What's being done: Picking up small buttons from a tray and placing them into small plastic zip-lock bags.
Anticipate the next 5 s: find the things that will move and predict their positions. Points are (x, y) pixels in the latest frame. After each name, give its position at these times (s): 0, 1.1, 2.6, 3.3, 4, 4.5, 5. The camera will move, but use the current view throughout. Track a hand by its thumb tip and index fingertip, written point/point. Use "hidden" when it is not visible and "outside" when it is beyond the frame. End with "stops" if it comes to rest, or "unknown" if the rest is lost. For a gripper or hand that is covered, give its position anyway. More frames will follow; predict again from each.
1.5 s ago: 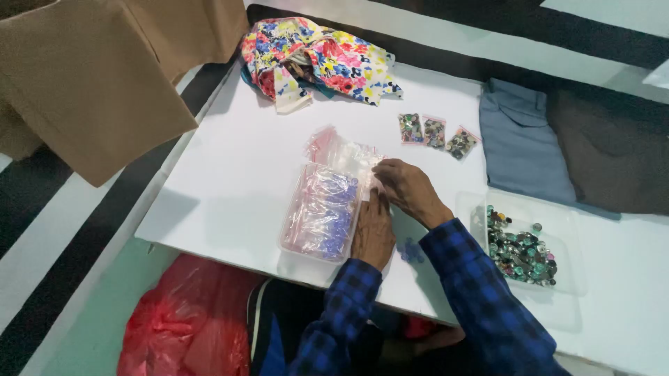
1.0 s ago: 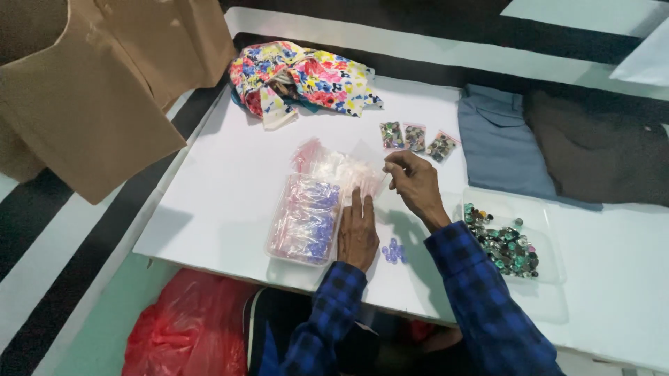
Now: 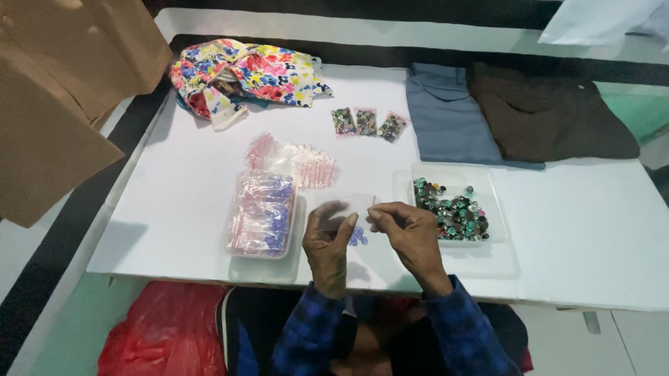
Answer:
small clear zip-lock bag: (358, 208) (358, 230) (354, 248) (320, 234) (330, 234) (330, 235) (316, 231)
left hand: (357, 215)/(339, 202) (366, 226)/(363, 227) (352, 244)/(352, 236) (313, 229)/(318, 219) (324, 230)/(323, 224) (326, 231)/(326, 224) (308, 226)/(308, 217)
right hand: (372, 212)/(368, 209) (364, 233)/(357, 230) (373, 244)/(363, 242) (366, 239)/(358, 221) (369, 235)/(365, 231) (345, 223)/(334, 217) (363, 223)/(354, 213)

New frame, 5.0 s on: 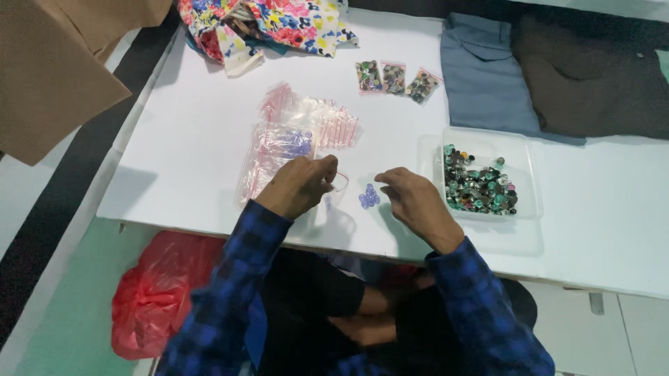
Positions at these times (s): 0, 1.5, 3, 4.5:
right hand: (385, 190)/(376, 179) (385, 196)/(377, 190) (382, 208)/(384, 190) (381, 201)/(374, 189)

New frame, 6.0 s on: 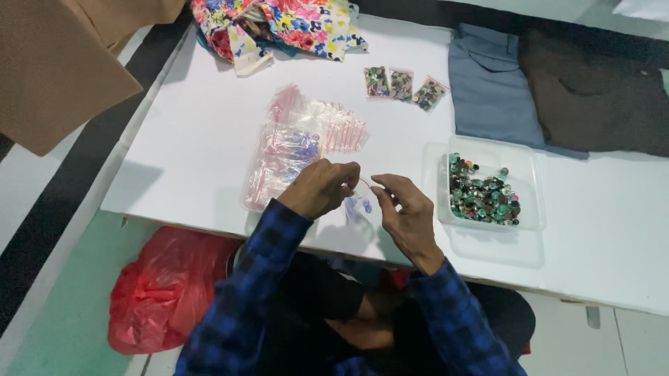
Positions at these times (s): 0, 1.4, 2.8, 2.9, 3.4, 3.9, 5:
small clear zip-lock bag: (353, 197) (351, 195) (362, 201) (355, 189) (293, 148) (286, 149) (284, 152)
bunch of small blue buttons: (355, 206) (349, 204) (365, 210) (360, 200) (301, 150) (291, 153) (294, 156)
left hand: (349, 193)/(350, 188) (345, 189)/(344, 183) (354, 183)/(345, 190) (340, 176)/(332, 181) (277, 146)/(270, 149) (271, 148)/(271, 129) (267, 151)/(267, 136)
right hand: (374, 187)/(373, 178) (354, 195)/(367, 166) (374, 203)/(376, 186) (367, 191)/(372, 176) (303, 144)/(309, 123) (290, 172)/(291, 146) (288, 178)/(294, 147)

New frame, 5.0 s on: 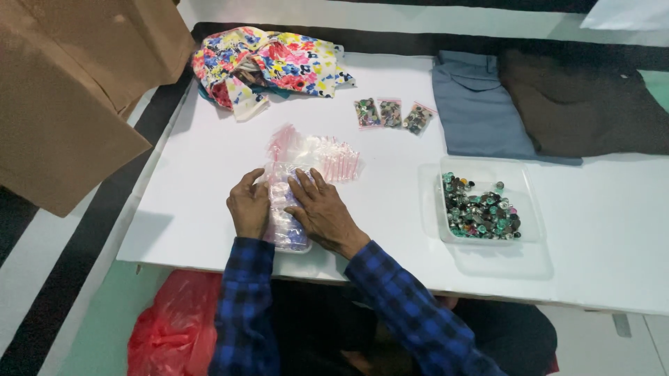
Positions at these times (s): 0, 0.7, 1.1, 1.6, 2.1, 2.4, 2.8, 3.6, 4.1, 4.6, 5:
left hand: (264, 186)/(263, 171) (258, 171)/(253, 167) (317, 181)/(311, 175) (467, 226)/(468, 223) (456, 199)/(465, 195) (468, 198)/(473, 194) (479, 190)/(483, 178) (463, 203)/(472, 190) (473, 205)/(486, 188) (475, 191)/(484, 188) (466, 195)/(469, 193)
right hand: (285, 210)/(287, 179) (281, 209)/(286, 171) (368, 201)/(369, 184) (516, 224)/(499, 231) (493, 205)/(483, 186) (494, 207)/(492, 203) (513, 187)/(505, 178) (496, 206)/(492, 202) (501, 198)/(498, 195) (510, 185)/(505, 178) (489, 205)/(487, 202)

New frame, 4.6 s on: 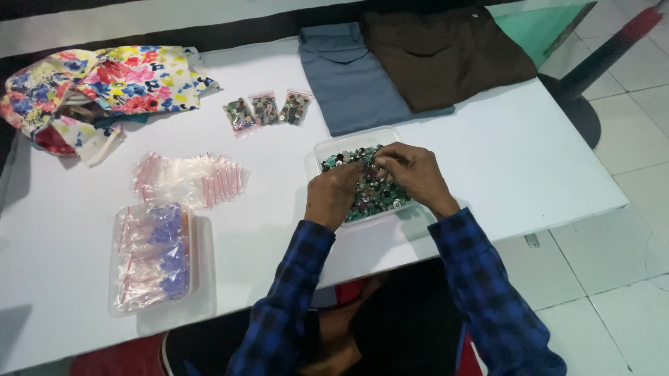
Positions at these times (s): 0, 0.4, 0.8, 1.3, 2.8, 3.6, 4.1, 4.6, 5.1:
left hand: (356, 173)/(363, 168) (350, 179)/(353, 176) (349, 179)/(351, 176) (349, 178)/(352, 172) (267, 233)/(269, 229) (264, 239)/(257, 220) (263, 238)/(258, 219) (266, 240)/(254, 220) (340, 187)/(342, 187)
right hand: (379, 161)/(374, 155) (376, 181)/(375, 178) (377, 175)/(374, 170) (364, 173)/(366, 169) (278, 230)/(275, 225) (271, 230)/(265, 223) (276, 233)/(264, 231) (273, 225)/(264, 223) (373, 176)/(369, 170)

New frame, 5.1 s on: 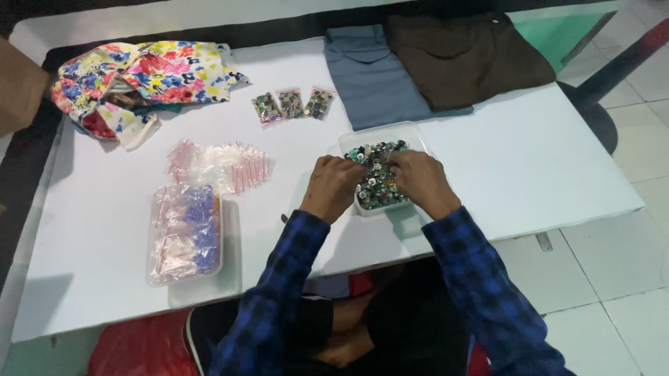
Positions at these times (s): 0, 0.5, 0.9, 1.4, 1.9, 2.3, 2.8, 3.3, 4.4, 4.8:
small black button: hidden hidden hidden hidden (372, 146) (365, 141) (293, 223) (286, 224) (279, 219) (285, 214)
small black button: hidden hidden hidden hidden (379, 147) (372, 141) (300, 222) (295, 225) (289, 218) (292, 214)
left hand: (362, 177)/(363, 177) (353, 165)/(356, 168) (357, 162)/(360, 156) (358, 158)/(362, 156) (377, 151)/(378, 144) (369, 147)/(368, 135) (298, 227)/(298, 215) (288, 232)/(284, 218) (282, 222)/(278, 211) (286, 221)/(280, 207)
right hand: (394, 168)/(390, 162) (384, 176)/(383, 171) (387, 164)/(383, 156) (371, 178)/(362, 175) (379, 152)/(375, 143) (380, 145)/(367, 139) (303, 221)/(298, 216) (297, 229)/(295, 214) (290, 222)/(290, 204) (301, 227)/(299, 204)

